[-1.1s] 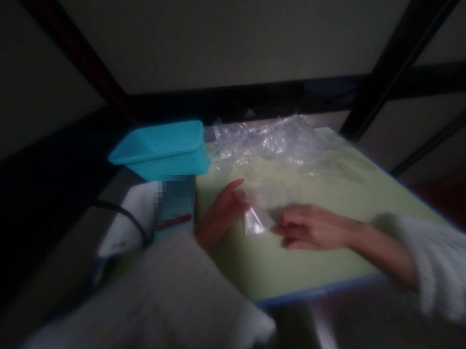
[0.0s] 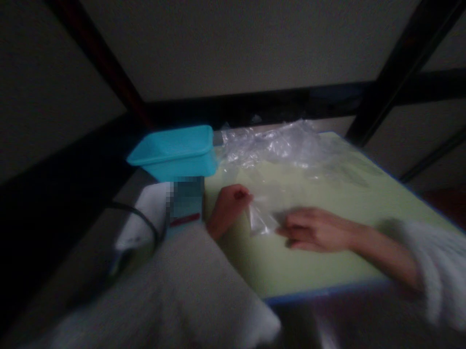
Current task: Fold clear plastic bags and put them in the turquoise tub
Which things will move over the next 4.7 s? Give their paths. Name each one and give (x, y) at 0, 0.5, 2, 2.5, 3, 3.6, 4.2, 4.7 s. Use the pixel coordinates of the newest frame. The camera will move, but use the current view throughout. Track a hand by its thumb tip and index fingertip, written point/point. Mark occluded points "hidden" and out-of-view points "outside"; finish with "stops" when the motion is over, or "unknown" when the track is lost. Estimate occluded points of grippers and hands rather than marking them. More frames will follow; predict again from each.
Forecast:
left hand: (254, 197)/(250, 202) (254, 203)/(245, 181) (261, 221)/(261, 196) (283, 262)/(292, 226) (283, 272)/(296, 232) (310, 268)/(317, 225) (311, 268)/(320, 227) (286, 245)/(291, 206)
right hand: (290, 251)/(280, 236) (296, 210)/(291, 211) (306, 200)/(297, 192) (305, 195)/(296, 191) (304, 197)/(295, 193) (303, 197)/(294, 191) (303, 198)/(293, 192) (305, 198)/(292, 187)

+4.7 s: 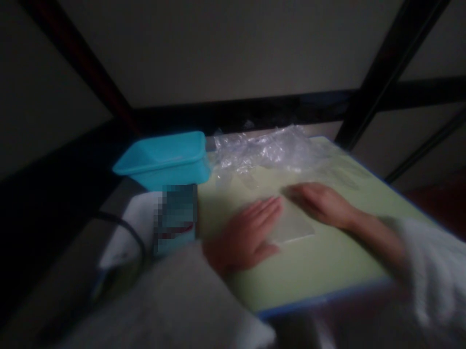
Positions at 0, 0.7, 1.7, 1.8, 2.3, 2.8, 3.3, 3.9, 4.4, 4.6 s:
small clear plastic bag: (275, 217) (273, 220) (276, 218) (276, 218) (275, 217) (275, 216) (275, 214) (290, 237) (276, 227) (277, 222)
left hand: (283, 253)/(286, 212) (268, 239)/(259, 207) (260, 253)/(264, 235) (259, 253)/(262, 235) (261, 251)/(263, 236) (264, 252)/(261, 241) (250, 233)/(256, 235) (257, 233)/(252, 238) (250, 213)/(244, 217) (251, 215)/(244, 208)
right hand: (299, 203)/(286, 193) (284, 230)/(274, 199) (311, 238)/(322, 243) (310, 237)/(321, 243) (309, 233)/(317, 241) (313, 231)/(307, 233) (314, 215)/(304, 216) (322, 213)/(328, 217) (290, 201)/(296, 204) (291, 196)/(297, 199)

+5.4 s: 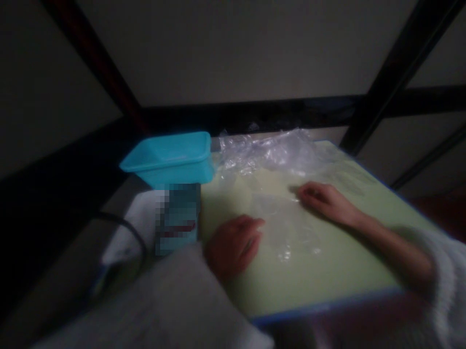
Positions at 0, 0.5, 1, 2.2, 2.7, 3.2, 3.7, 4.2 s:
small clear plastic bag: (284, 225) (274, 230) (273, 224) (273, 225) (272, 224) (272, 221) (266, 216) (266, 209)
left hand: (258, 235)/(264, 227) (247, 220)/(251, 207) (264, 247)/(275, 236) (258, 238)/(266, 236) (267, 252)/(273, 257) (256, 233)/(262, 231) (244, 218)/(251, 214) (251, 227)/(258, 207)
right hand: (301, 198)/(298, 199) (304, 226)/(308, 232) (296, 220)/(282, 203) (301, 228)/(286, 194) (294, 217)/(282, 192) (298, 213)/(286, 191) (301, 213)/(289, 202) (301, 230)/(288, 219)

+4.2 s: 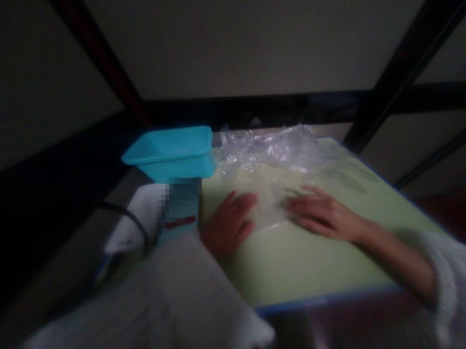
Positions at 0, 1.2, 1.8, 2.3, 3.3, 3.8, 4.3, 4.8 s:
left hand: (251, 221)/(258, 202) (238, 208)/(247, 189) (243, 215)/(250, 191) (252, 226)/(264, 210) (257, 238)/(269, 215) (268, 259)/(279, 228) (261, 244)/(262, 246) (272, 259)/(287, 250)
right hand: (301, 225)/(288, 214) (265, 286)/(241, 245) (283, 241)/(265, 229) (289, 214)/(276, 192) (297, 229)/(278, 195) (296, 204)/(286, 200) (296, 207)/(288, 208) (293, 204)/(284, 203)

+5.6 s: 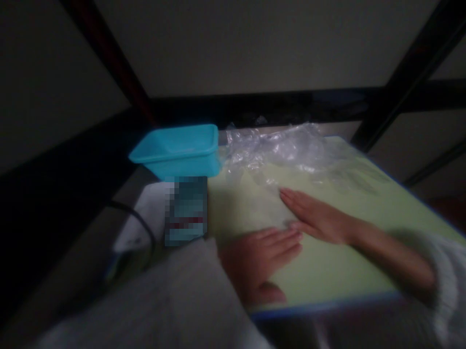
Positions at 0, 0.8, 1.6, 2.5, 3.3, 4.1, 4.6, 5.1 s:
small clear plastic bag: (272, 214) (272, 218) (277, 224) (278, 222) (275, 224) (278, 226) stops
left hand: (294, 308)/(304, 252) (310, 293)/(313, 249) (262, 226)/(269, 222) (273, 243)/(271, 251) (261, 223)/(264, 231) (261, 220)/(263, 229) (259, 221)/(263, 230) (257, 215)/(258, 227)
right hand: (291, 228)/(279, 197) (286, 226)/(280, 194) (305, 237)/(299, 236) (312, 272)/(321, 273) (307, 254)/(314, 260) (315, 244)/(318, 255) (316, 247)/(319, 251) (322, 238)/(323, 242)

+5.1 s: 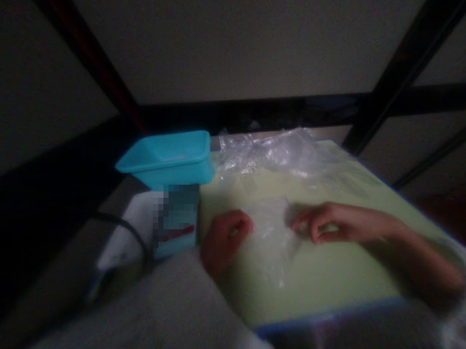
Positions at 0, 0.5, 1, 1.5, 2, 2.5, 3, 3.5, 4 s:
small clear plastic bag: (272, 236) (273, 226) (269, 216) (269, 215) (267, 217) stops
left hand: (250, 223)/(252, 235) (251, 226)/(254, 237) (245, 214)/(242, 215) (246, 220)/(244, 221) (245, 216)/(239, 210) (245, 216)/(239, 209) (248, 221)/(253, 204) stops
right hand: (316, 246)/(318, 250) (312, 224)/(310, 227) (286, 200)/(291, 202) (288, 194)/(289, 192) (287, 196)/(286, 192) (290, 195)/(286, 189) (278, 217)/(272, 192) (276, 219)/(274, 191) (275, 221)/(275, 191)

